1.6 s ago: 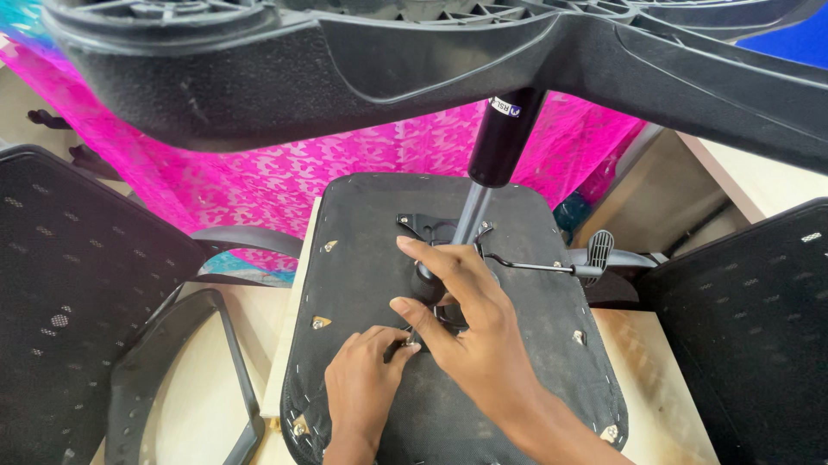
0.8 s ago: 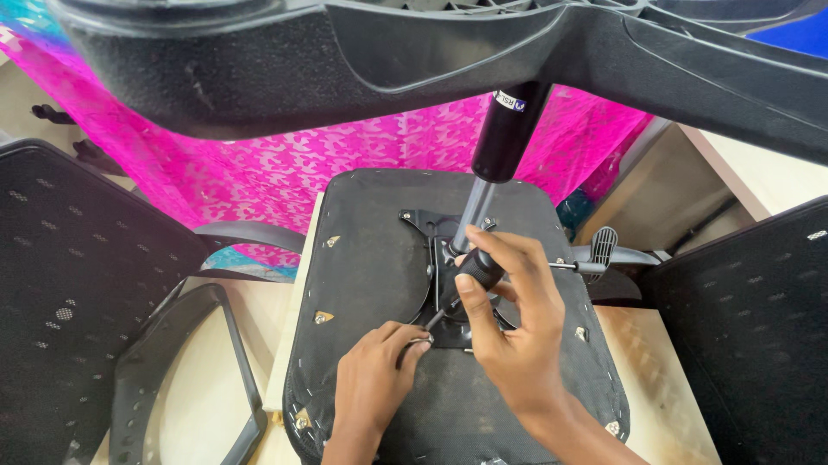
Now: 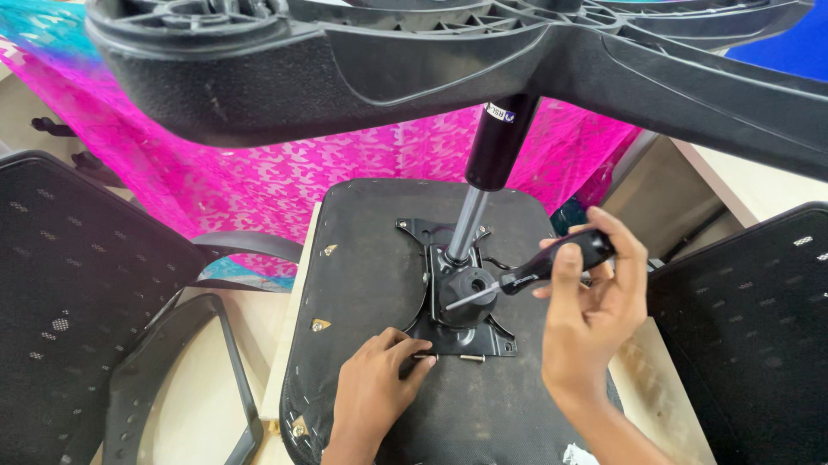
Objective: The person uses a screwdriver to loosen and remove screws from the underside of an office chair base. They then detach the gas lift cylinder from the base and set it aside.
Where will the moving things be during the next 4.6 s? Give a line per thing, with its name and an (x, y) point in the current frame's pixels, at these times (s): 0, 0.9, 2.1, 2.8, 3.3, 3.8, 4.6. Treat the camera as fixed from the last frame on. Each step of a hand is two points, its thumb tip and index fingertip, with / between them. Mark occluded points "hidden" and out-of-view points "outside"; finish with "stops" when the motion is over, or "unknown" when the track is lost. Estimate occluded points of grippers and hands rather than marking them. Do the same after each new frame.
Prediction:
black-handled screwdriver: (533, 271) (540, 210) (531, 196) (530, 198) (527, 194) stops
left hand: (430, 360)/(426, 345) (425, 295)/(413, 280) (438, 294)/(420, 292) stops
right hand: (567, 248)/(593, 216) (552, 184)/(564, 176) (532, 187)/(557, 170) (532, 185)/(557, 167) (547, 165)/(562, 140) (546, 163)/(556, 133) (540, 165)/(554, 147)

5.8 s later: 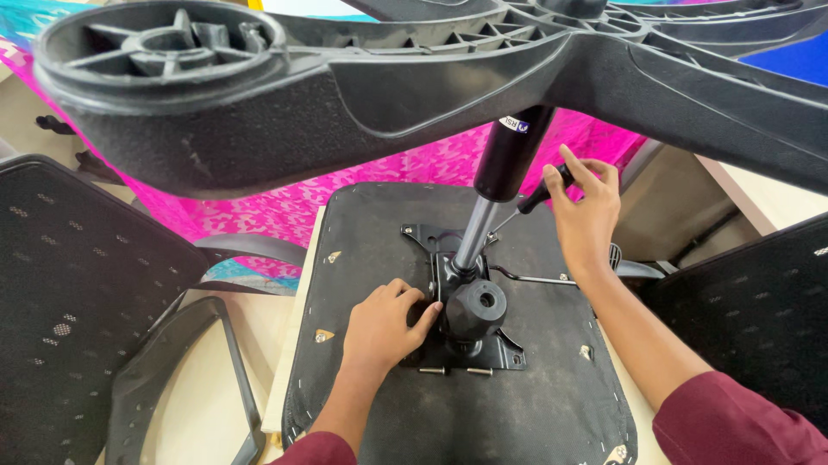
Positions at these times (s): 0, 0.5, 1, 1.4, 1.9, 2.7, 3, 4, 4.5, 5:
left hand: (436, 306)/(420, 303) (435, 306)/(419, 304) (435, 306)/(418, 304) (435, 306)/(418, 305) (435, 306)/(418, 301) (493, 299)/(472, 267) (501, 282)/(495, 292) (507, 331)/(472, 282) (496, 342)/(461, 283) (494, 345)/(473, 270)
right hand: (550, 172)/(565, 149) (551, 177)/(563, 158) (556, 163)/(570, 133) (558, 167)/(570, 137) (562, 170)/(570, 142) (557, 168)/(567, 137) (546, 168)/(558, 148) (547, 164)/(561, 140) (546, 165)/(558, 139) (547, 163)/(563, 131)

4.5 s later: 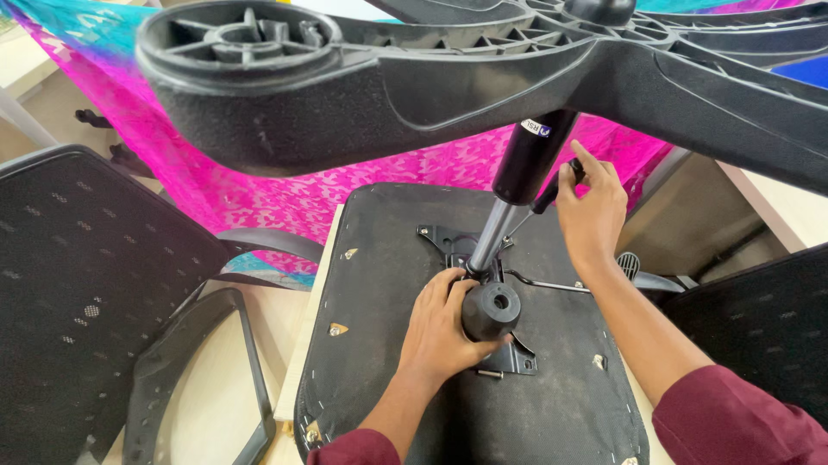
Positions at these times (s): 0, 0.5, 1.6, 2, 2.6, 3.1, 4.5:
left hand: (506, 343)/(473, 283) (505, 346)/(486, 270) stops

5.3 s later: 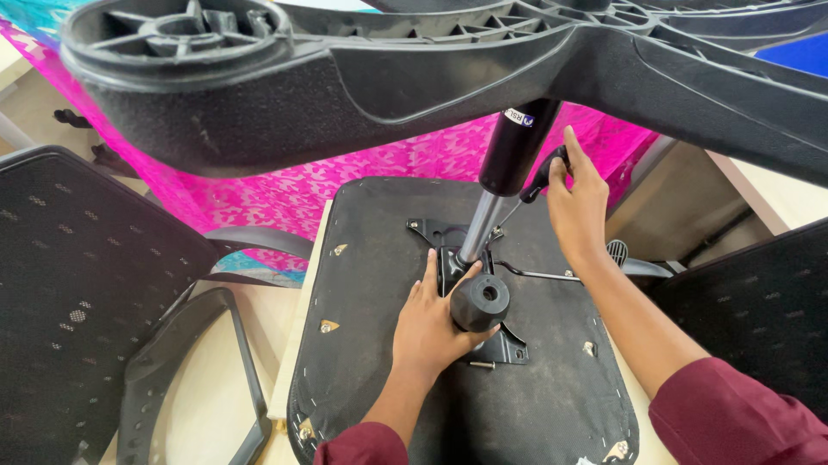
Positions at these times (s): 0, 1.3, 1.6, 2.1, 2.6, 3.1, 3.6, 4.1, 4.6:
right hand: (550, 155)/(570, 119) (552, 157)/(563, 138) (562, 151)/(574, 120) (556, 157)/(568, 140) (554, 157)/(561, 137) (558, 147)/(566, 118) (548, 147)/(560, 124) (552, 162)/(563, 147) (555, 153)/(559, 135)

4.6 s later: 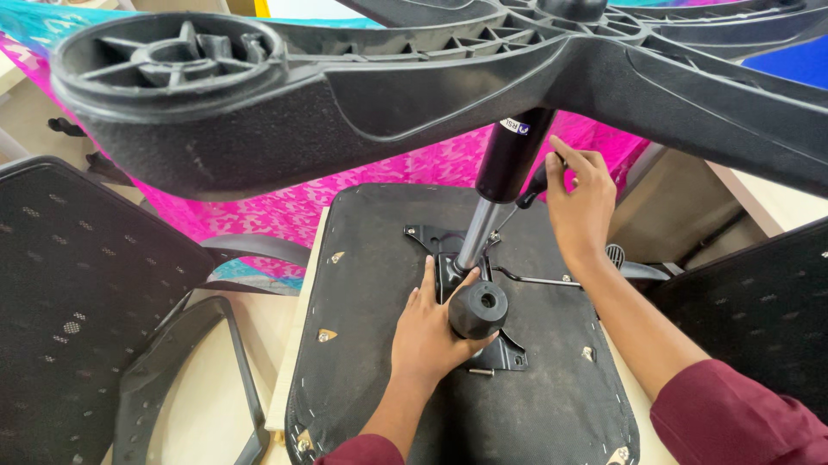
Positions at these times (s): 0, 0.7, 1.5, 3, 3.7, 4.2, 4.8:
right hand: (550, 157)/(555, 139) (552, 163)/(561, 145) (549, 167)/(559, 152) (555, 159)/(572, 137) (561, 150)/(567, 123) (552, 155)/(567, 131) (559, 152)/(571, 119)

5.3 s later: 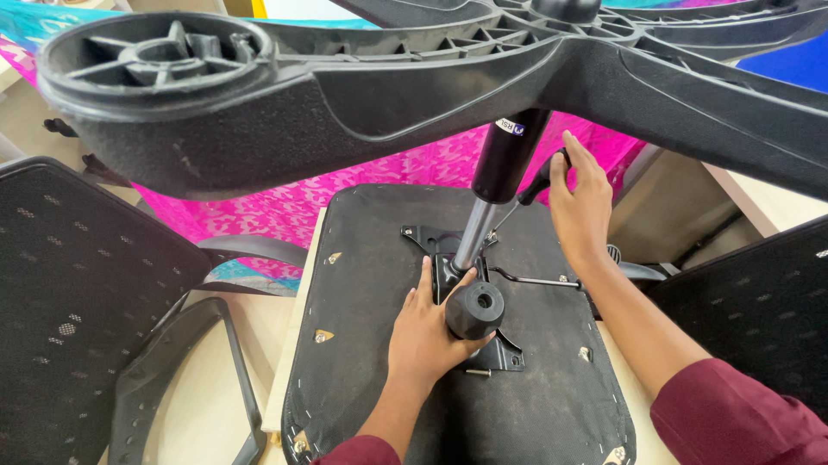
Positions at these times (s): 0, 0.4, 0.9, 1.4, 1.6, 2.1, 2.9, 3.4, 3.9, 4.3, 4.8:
right hand: (552, 146)/(564, 126) (558, 149)/(571, 123) (543, 156)/(556, 136) (550, 165)/(561, 151) (561, 150)/(568, 121) (551, 160)/(569, 142) (554, 155)/(570, 134) (552, 166)/(564, 149) (555, 160)/(568, 146) (550, 157)/(567, 141) (548, 160)/(565, 138)

